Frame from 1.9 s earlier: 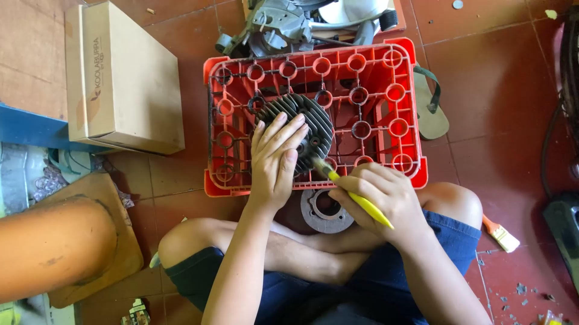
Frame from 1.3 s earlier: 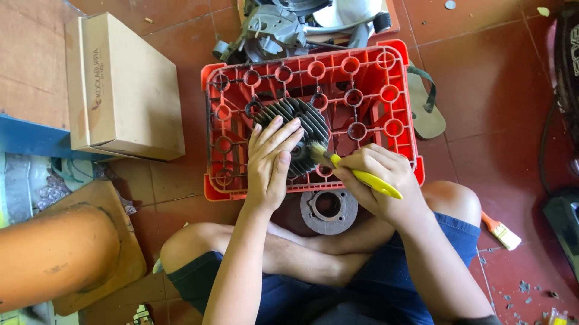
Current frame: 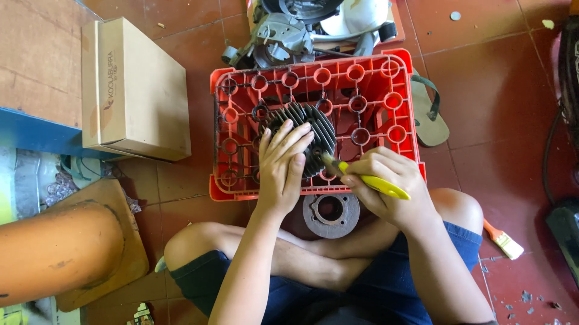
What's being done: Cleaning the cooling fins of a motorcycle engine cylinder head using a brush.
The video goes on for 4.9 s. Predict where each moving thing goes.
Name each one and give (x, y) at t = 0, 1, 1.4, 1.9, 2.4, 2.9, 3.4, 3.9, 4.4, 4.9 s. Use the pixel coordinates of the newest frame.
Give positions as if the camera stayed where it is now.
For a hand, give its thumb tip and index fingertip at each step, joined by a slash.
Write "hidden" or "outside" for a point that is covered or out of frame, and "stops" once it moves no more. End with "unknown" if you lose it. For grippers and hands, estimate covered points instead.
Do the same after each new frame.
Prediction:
yellow-handled paintbrush: (364, 177) (353, 158) (362, 169) (364, 175) (366, 172) (369, 176) (366, 185) (370, 187) (359, 180) (360, 159)
right hand: (346, 173)/(348, 172) (335, 153)/(340, 154) (346, 165)/(348, 164) (349, 168)/(352, 171) (349, 168)/(350, 169) (352, 173)/(352, 170) (350, 178)/(355, 179) (353, 181)/(355, 180) (344, 171)/(348, 174) (344, 150)/(347, 154)

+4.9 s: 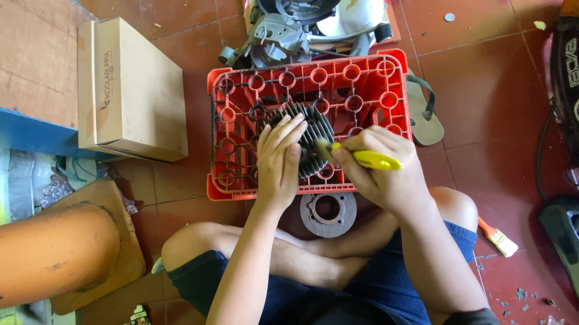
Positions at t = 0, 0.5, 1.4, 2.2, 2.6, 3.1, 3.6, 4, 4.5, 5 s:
yellow-handled paintbrush: (357, 156) (354, 148) (380, 149) (381, 140) (376, 146) (379, 126) (371, 113) (356, 103) (337, 109) (346, 113)
dark finned cylinder head: (297, 141) (297, 141) (299, 139) (303, 137) (301, 136) (303, 140) (307, 141) (310, 146) stops
left hand: (295, 143)/(308, 122) (299, 143)/(303, 116) (303, 137)/(309, 117) (305, 134)/(309, 109) (303, 130)/(297, 107) (302, 131)/(298, 109) (300, 134)/(293, 105) (304, 139)/(298, 115) (296, 135)/(297, 125) (283, 125)/(302, 105)
right hand: (342, 147)/(344, 152) (342, 142)/(343, 142) (365, 142)/(362, 141) (367, 136)/(363, 131) (357, 138)/(358, 139) (366, 108)/(363, 118) (356, 100)/(353, 106) (337, 94)/(340, 98) (319, 105)/(327, 115) (329, 110)/(332, 115)

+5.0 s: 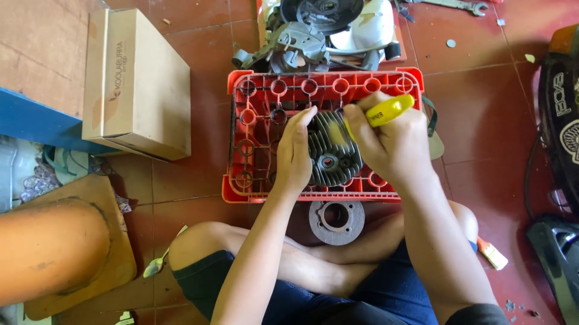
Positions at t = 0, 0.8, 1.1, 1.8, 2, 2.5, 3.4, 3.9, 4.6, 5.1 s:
yellow-handled paintbrush: (371, 117) (353, 130) (364, 143) (343, 151) (327, 147) (335, 154) (348, 162) (355, 156) (366, 148) (365, 147)
dark finned cylinder head: (328, 149) (324, 149) (325, 152) (325, 151) (327, 151) (325, 151) (332, 149) (337, 142) (339, 133) (336, 131)
left hand: (299, 126)/(318, 108) (285, 123)/(312, 115) (300, 152)/(307, 132) (331, 184)/(303, 122) (333, 185)/(305, 122) (331, 182)/(305, 124) (329, 182)/(302, 124) (335, 178)/(304, 120) (334, 168)/(304, 125) (331, 163)/(305, 141)
right hand: (355, 113)/(356, 118) (337, 125)/(340, 128) (347, 136)/(348, 140) (325, 153)/(333, 153) (308, 151)/(315, 146) (316, 159)/(324, 158) (330, 164)/(334, 162) (340, 160)/(342, 155) (348, 150)/(350, 144) (347, 150)/(352, 150)

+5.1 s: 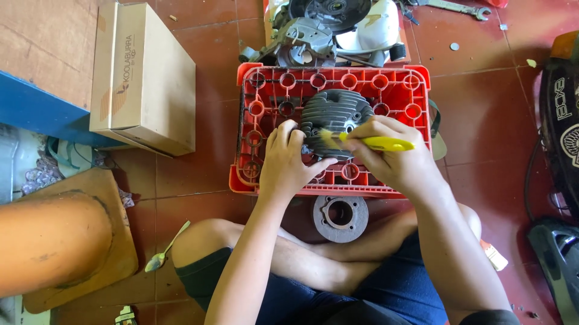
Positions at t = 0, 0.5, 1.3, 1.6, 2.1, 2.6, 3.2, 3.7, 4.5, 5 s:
yellow-handled paintbrush: (366, 142) (390, 138) (399, 138) (397, 136) (405, 132) (451, 117) (455, 104) (381, 181) (363, 205) (361, 204)
dark finned cylinder head: (337, 126) (337, 124) (337, 124) (337, 124) (337, 124) (363, 117) (400, 97) stops
gray-brown cylinder barrel: (340, 217) (340, 217) (340, 217) (340, 217) (340, 217) (340, 217) (340, 217) (340, 217) (325, 216) (321, 217)
left hand: (330, 159)/(306, 137) (327, 159)/(301, 117) (324, 160)/(301, 116) (324, 160)/(301, 114) (333, 170)/(309, 95) (364, 155)/(361, 82) (378, 141)/(380, 71) (354, 231)/(347, 221) (352, 238)/(339, 229) (330, 240)/(331, 220)
right hand: (349, 144)/(353, 144) (370, 135)/(373, 138) (379, 134)/(378, 135) (379, 132)/(379, 136) (387, 128)/(384, 127) (434, 110)/(429, 116) (437, 94)/(436, 100) (362, 184)/(364, 174) (348, 207)/(348, 206) (346, 204)/(346, 204)

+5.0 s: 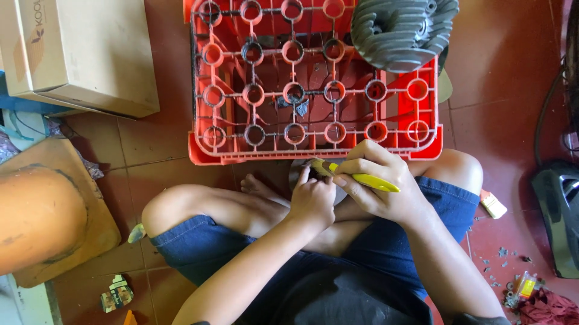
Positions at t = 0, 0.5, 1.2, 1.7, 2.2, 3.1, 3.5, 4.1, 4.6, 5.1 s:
yellow-handled paintbrush: (355, 176) (368, 166) (378, 157) (370, 102) (368, 62) (365, 16) (328, 15) (325, 37) (322, 68) (378, 77)
gray-brown cylinder barrel: (317, 179) (320, 194) (290, 245) (262, 49) (288, 55) (290, 42) (280, 39) (271, 36) (283, 47) (279, 47)
left hand: (327, 204)/(327, 182) (304, 217)/(316, 206) (264, 281)/(275, 273) (241, 115)/(248, 79) (276, 114)/(294, 62) (318, 67)/outside (304, 65)/outside (269, 42)/(258, 35) (257, 10)/(272, 2) outside
right hand: (336, 177)/(337, 176) (352, 164)/(346, 158) (373, 161)/(361, 154) (358, 105)/(357, 94) (361, 79)/(356, 50) (349, 31)/(336, 13) (291, 83)/(296, 17) (272, 85)/(304, 45) (244, 107)/(293, 75) (347, 61)/(356, 58)

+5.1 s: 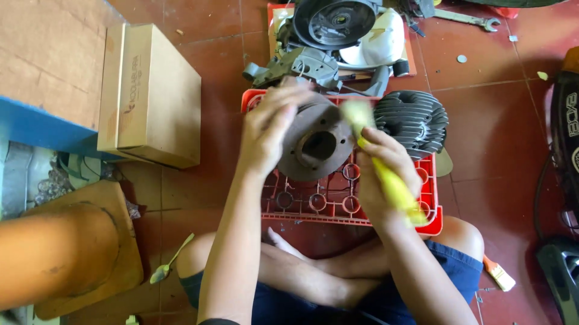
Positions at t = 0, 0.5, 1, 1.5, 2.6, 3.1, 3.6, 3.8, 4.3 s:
yellow-handled paintbrush: (382, 162) (377, 132) (404, 126) (380, 128) (402, 121) (395, 131) (409, 137) (390, 131) (395, 130)
left hand: (294, 103)/(313, 92) (270, 91)/(315, 98) (284, 86)/(320, 96) (290, 83)/(320, 99) (312, 86)/(320, 96) (307, 86)/(316, 96) (312, 84)/(313, 102) (310, 83)/(314, 90) (301, 97)/(316, 89)
right hand: (359, 149)/(366, 149) (344, 121)/(362, 114) (369, 114)/(383, 107) (348, 125)/(361, 113) (369, 113)/(383, 104) (367, 119)/(385, 117) (384, 123)/(399, 125) (360, 122)/(377, 120) (369, 118)/(383, 119)

